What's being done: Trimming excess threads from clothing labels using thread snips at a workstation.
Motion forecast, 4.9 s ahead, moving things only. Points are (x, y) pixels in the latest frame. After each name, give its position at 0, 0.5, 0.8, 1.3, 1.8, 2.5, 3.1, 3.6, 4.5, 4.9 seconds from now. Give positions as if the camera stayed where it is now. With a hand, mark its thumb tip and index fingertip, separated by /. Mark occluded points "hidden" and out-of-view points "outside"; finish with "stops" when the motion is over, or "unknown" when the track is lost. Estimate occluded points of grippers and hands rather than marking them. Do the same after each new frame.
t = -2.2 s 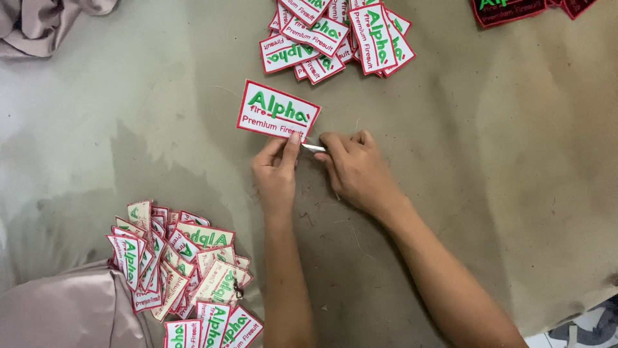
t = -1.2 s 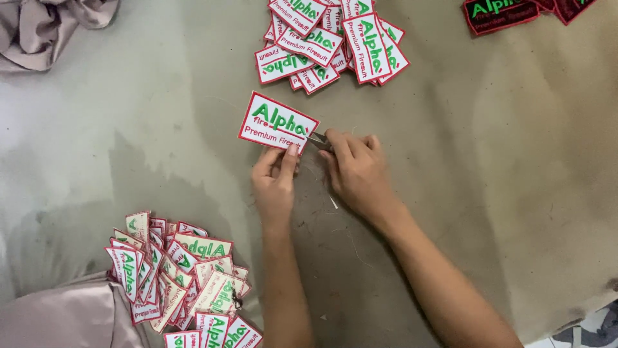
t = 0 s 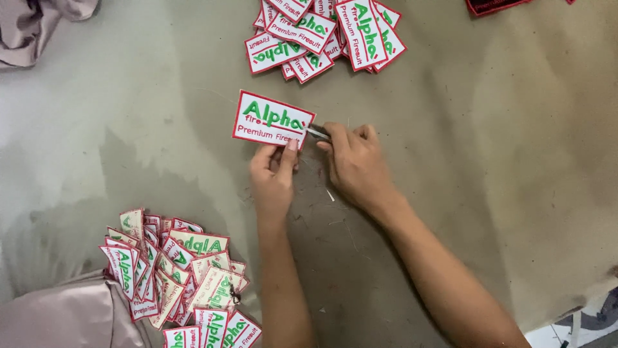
white Alpha label with red border: (273, 120) (272, 119) (272, 120) (277, 120) (271, 119) (276, 119) (277, 122) (276, 124) (275, 141) (271, 143)
left hand: (293, 142)/(297, 142) (290, 144)/(294, 138) (289, 143)/(293, 138) (292, 145)/(297, 145) (289, 146)/(293, 142) (293, 144)/(301, 147) (297, 143)/(304, 148) (298, 144)/(305, 147) (306, 145)/(304, 145) (304, 144)/(301, 144)

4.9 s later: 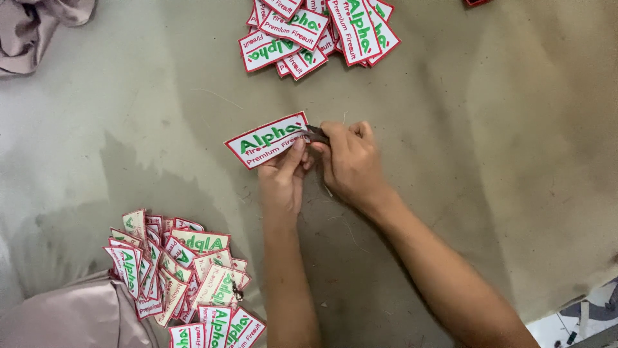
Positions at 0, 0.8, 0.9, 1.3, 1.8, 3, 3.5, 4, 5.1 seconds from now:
white Alpha label with red border: (268, 139) (280, 136) (278, 135) (283, 133) (283, 132) (284, 135) (284, 132) stops
metal thread snips: (317, 134) (332, 122) (334, 120) (321, 128) (314, 130) (311, 135) (311, 137) stops
right hand: (312, 140)/(317, 132) (331, 131)/(333, 127) (330, 128)/(335, 124) (314, 137)/(322, 127) (311, 138)/(317, 129) (309, 143)/(315, 135) (306, 145)/(314, 134) (307, 142)/(313, 130) (306, 144)/(311, 139)

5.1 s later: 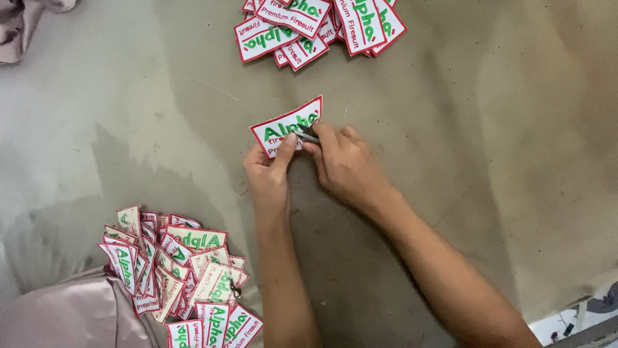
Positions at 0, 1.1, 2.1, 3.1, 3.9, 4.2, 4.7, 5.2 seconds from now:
white Alpha label with red border: (288, 128) (289, 118) (296, 113) (302, 89) (344, 76) (344, 76) (344, 76) (325, 84)
metal thread snips: (309, 135) (319, 128) (333, 118) (341, 91) (407, 152) (396, 123) (369, 68) (353, 60)
white Alpha label with red border: (241, 327) (241, 327) (241, 327) (241, 327) (241, 323) (249, 338) (254, 323) (257, 318)
left hand: (292, 134)/(295, 139) (262, 132)/(289, 127) (276, 122)/(301, 115) (375, 284)/(368, 257) (253, 305)/(223, 312) (262, 317)/(225, 329) (271, 302)/(232, 314) (278, 296)/(238, 309)
right hand: (307, 141)/(312, 135) (311, 137)/(320, 126) (318, 124)/(335, 104) (327, 104)/(333, 87) (387, 163)/(377, 144) (388, 121)/(372, 119) (352, 85)/(365, 70) (322, 98)/(346, 47)

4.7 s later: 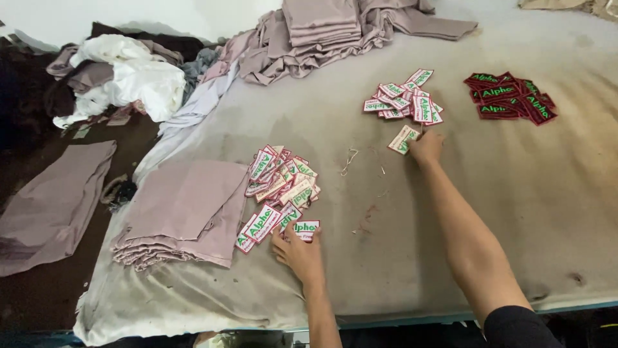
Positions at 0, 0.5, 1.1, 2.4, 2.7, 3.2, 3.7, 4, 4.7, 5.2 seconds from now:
white Alpha label with red border: (404, 139) (396, 140) (424, 103) (437, 136) stops
metal thread snips: (422, 134) (415, 132) hidden (459, 298) (485, 335) outside outside outside outside outside
white Alpha label with red border: (305, 230) (307, 231) (304, 230) (389, 282) (407, 322) outside outside outside outside outside
left hand: (318, 230)/(293, 223) (322, 232)/(296, 224) (312, 235)/(295, 224) (402, 279)/(400, 273) (379, 322)/(393, 321) outside/(400, 344) outside outside outside outside
right hand: (411, 139)/(420, 137) (393, 143)/(413, 128) (412, 123)/(414, 105) (434, 304)/(420, 281) (442, 332)/(444, 312) outside outside outside outside outside

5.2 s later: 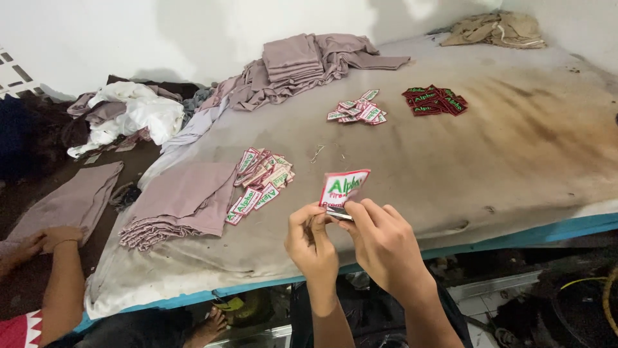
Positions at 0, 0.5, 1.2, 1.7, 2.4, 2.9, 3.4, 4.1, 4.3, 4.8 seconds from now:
metal thread snips: (340, 214) (345, 215) (351, 214) (353, 212) (352, 216) (355, 217) (363, 208) (367, 207) (359, 209) (358, 210)
white Alpha label with red border: (343, 189) (355, 191) (362, 189) (367, 190) (373, 200) (369, 199) (361, 196) (367, 201) (360, 196) (367, 195)
left hand: (317, 215)/(321, 210) (323, 219)/(324, 215) (330, 220)/(329, 221) (337, 222)/(334, 217) (339, 223)/(336, 217) (336, 213)/(342, 208) (332, 214)/(336, 204) (340, 211)/(345, 202) (336, 209)/(338, 203) (349, 211)/(351, 202)
right hand: (345, 219)/(348, 214) (343, 221)/(353, 219) (351, 221)/(363, 221) (355, 221)/(360, 221) (356, 223)/(355, 216) (354, 229)/(359, 228) (363, 220)/(368, 209) (371, 217)/(369, 217) (360, 221)/(364, 212) (362, 215)/(362, 213)

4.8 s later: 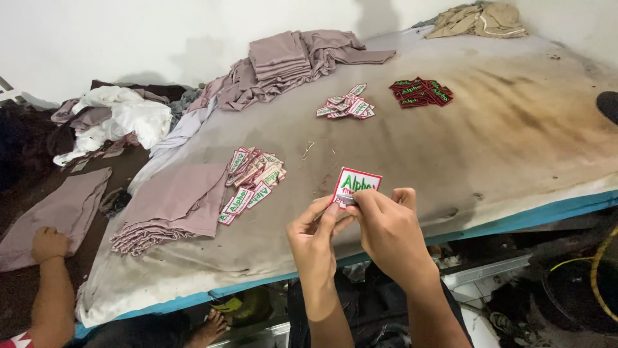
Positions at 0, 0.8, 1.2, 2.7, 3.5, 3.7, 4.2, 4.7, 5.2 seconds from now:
metal thread snips: (348, 202) (346, 201) (358, 199) (346, 202) (348, 203) (343, 201) stops
white Alpha label with red border: (355, 188) (355, 185) (341, 184) (316, 188) (320, 183) (319, 180) (325, 182) stops
left hand: (339, 204)/(340, 195) (335, 206)/(339, 194) (311, 204)/(314, 202) (314, 204)/(304, 194) (316, 201)/(308, 188) (307, 204)/(312, 193) (313, 204)/(320, 196) (320, 203)/(329, 207) (319, 203)/(324, 200)
right hand: (351, 207)/(351, 206) (352, 207)/(353, 207) (354, 211)/(359, 198) (346, 212)/(349, 206) (345, 216)/(348, 200) (344, 212)/(343, 196) (339, 217)/(343, 208) stops

